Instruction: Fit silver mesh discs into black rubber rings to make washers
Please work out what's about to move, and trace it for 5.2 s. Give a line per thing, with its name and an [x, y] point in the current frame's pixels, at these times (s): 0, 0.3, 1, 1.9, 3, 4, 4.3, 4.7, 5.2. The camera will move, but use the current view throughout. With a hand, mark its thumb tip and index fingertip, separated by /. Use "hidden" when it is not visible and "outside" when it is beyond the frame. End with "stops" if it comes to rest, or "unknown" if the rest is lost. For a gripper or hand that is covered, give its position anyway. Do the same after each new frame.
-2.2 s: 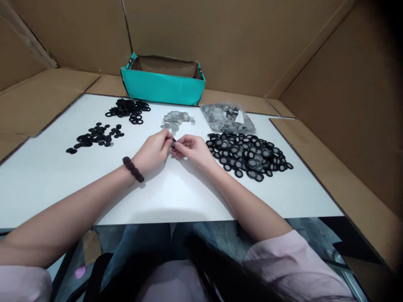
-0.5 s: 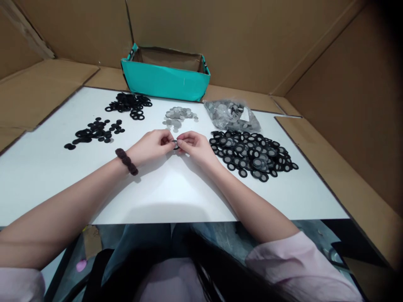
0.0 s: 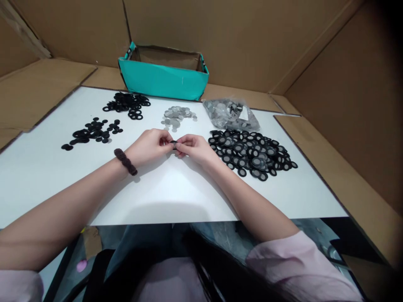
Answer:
black rubber ring with mesh center: [174, 145] [174, 143] [175, 142] [175, 138] [177, 136] stops
left hand: [175, 144]/[174, 148] [174, 140]/[173, 146] [175, 139]/[174, 143] [175, 138]/[174, 142] [179, 138]/[175, 137] [180, 138]/[181, 137] [180, 137]/[179, 141] [178, 136]/[177, 139] [173, 134]/[176, 130]
right hand: [174, 145]/[177, 145] [173, 144]/[177, 145] [175, 142]/[176, 138] [176, 141]/[175, 136] [177, 137]/[181, 138] [181, 131]/[179, 130] [180, 132]/[180, 132] [179, 131]/[180, 135] [180, 133]/[179, 132]

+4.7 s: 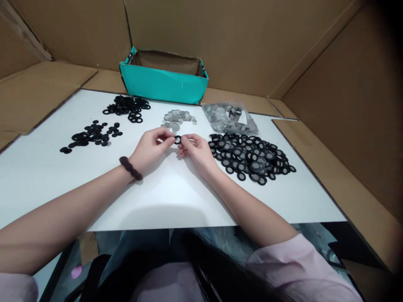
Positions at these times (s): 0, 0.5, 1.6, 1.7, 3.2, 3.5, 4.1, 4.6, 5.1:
black rubber ring with mesh center: [178, 140] [179, 139] [180, 136] [179, 138] [244, 140] [278, 150] [259, 135] hidden hidden
left hand: [178, 141]/[177, 143] [173, 138]/[176, 134] [131, 108]/[129, 110] [131, 110]/[129, 111] [134, 115]/[132, 111] [134, 115]/[130, 113] [133, 113]/[127, 110] [140, 107]/[134, 104] [142, 111]/[148, 108]
right hand: [179, 135]/[180, 139] [180, 137]/[179, 136] [180, 141]/[178, 135] [178, 143]/[176, 135] [241, 144]/[241, 130] [271, 152]/[270, 145] [256, 140]/[255, 133] [245, 117]/[242, 114] [175, 127]/[174, 125]

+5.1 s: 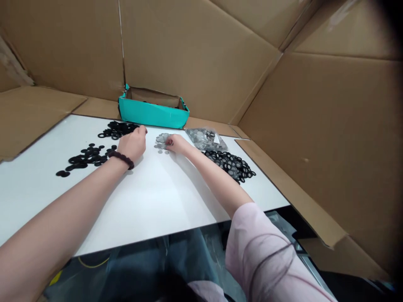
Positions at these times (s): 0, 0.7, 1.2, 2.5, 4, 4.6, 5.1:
black rubber ring: [145, 131] [159, 141] [176, 158] [179, 163] [181, 160] [180, 159] [182, 165]
silver mesh disc: [167, 143] [178, 139] [177, 164] [179, 164] [182, 163] [180, 160] [182, 167]
left hand: [144, 135]/[146, 133] [159, 142]/[164, 142] [177, 157]/[182, 158] [179, 160]/[175, 165] [182, 155]/[176, 164] [181, 158]/[178, 165] [183, 164]/[177, 170]
right hand: [167, 147]/[165, 146] [180, 142]/[179, 142] [177, 166]/[177, 160] [176, 165]/[180, 166] [182, 161]/[184, 164] [181, 156]/[182, 162] [178, 170]/[182, 171]

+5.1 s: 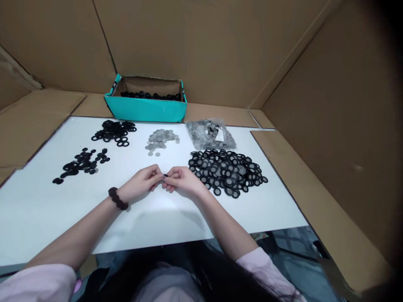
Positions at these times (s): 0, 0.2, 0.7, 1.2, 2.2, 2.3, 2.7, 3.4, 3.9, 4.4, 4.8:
black rubber ring: [165, 175] [165, 174] [194, 157] [162, 179] [155, 205] [153, 207] [151, 203] [153, 203] [148, 203] [149, 206] [144, 204]
silver mesh disc: [165, 177] [165, 175] [164, 178] [162, 180] [155, 206] [153, 208] [151, 204] [153, 204] [148, 203] [149, 206] [144, 204]
left hand: [165, 175]/[160, 181] [167, 175]/[164, 176] [150, 168]/[147, 173] [157, 181]/[160, 174] [155, 203]/[151, 213] [154, 204]/[149, 214] [151, 202]/[148, 212] [150, 200]/[146, 213] [145, 199]/[143, 212] [148, 202]/[144, 215] [142, 201]/[139, 214]
right hand: [160, 181]/[166, 181] [161, 179]/[167, 179] [181, 163]/[183, 167] [163, 180]/[160, 178] [152, 201]/[158, 206] [152, 202]/[157, 209] [150, 202]/[154, 208] [153, 198]/[157, 208] [150, 200]/[153, 209] [152, 201]/[153, 210] [148, 206]/[149, 200]

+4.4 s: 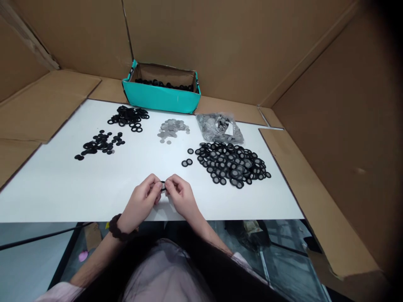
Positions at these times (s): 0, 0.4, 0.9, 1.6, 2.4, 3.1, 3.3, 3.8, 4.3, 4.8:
black rubber ring: hidden hidden hidden hidden [120, 119] [150, 109] [211, 120] [234, 155] [225, 160] [201, 160]
left hand: [162, 182]/[158, 192] [157, 180]/[154, 191] [158, 181]/[156, 190] [116, 193]/[120, 190] [118, 196]/[124, 193] [119, 192]/[126, 191] [141, 180]/[146, 179] [194, 158]/[194, 157] [190, 151]/[193, 152] [201, 156]/[201, 158]
right hand: [166, 181]/[166, 189] [162, 185]/[163, 180] [166, 184]/[165, 181] [218, 134]/[215, 135] [128, 121]/[126, 128] [160, 112]/[151, 110] [215, 121]/[204, 118] [238, 155]/[232, 154] [225, 162]/[225, 158] [204, 159]/[203, 160]

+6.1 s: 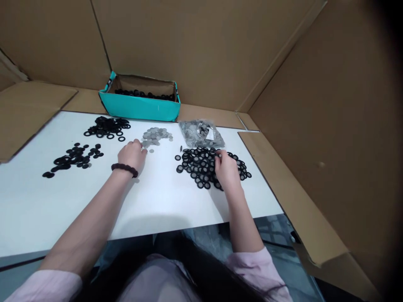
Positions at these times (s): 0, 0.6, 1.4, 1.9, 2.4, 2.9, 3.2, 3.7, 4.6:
black rubber ring: [218, 154] [196, 144] [197, 145] [191, 146] [180, 151] [167, 159] [167, 162] [168, 168] [168, 165]
silver mesh disc: hidden hidden hidden [147, 142] [155, 143] [164, 163] [166, 164] stops
left hand: [144, 149]/[143, 148] [146, 150]/[144, 149] [142, 148]/[143, 146] [146, 143]/[147, 142] [154, 142]/[154, 143] [165, 161]/[165, 158] [165, 163]/[167, 162] [167, 168]/[166, 171] [170, 163]/[166, 167]
right hand: [216, 157]/[211, 154] [197, 143]/[192, 143] [199, 144]/[194, 144] [193, 146]/[187, 147] [180, 151]/[180, 147] [165, 164]/[169, 161] [164, 165]/[169, 164] [164, 171]/[166, 174] [167, 165]/[170, 166]

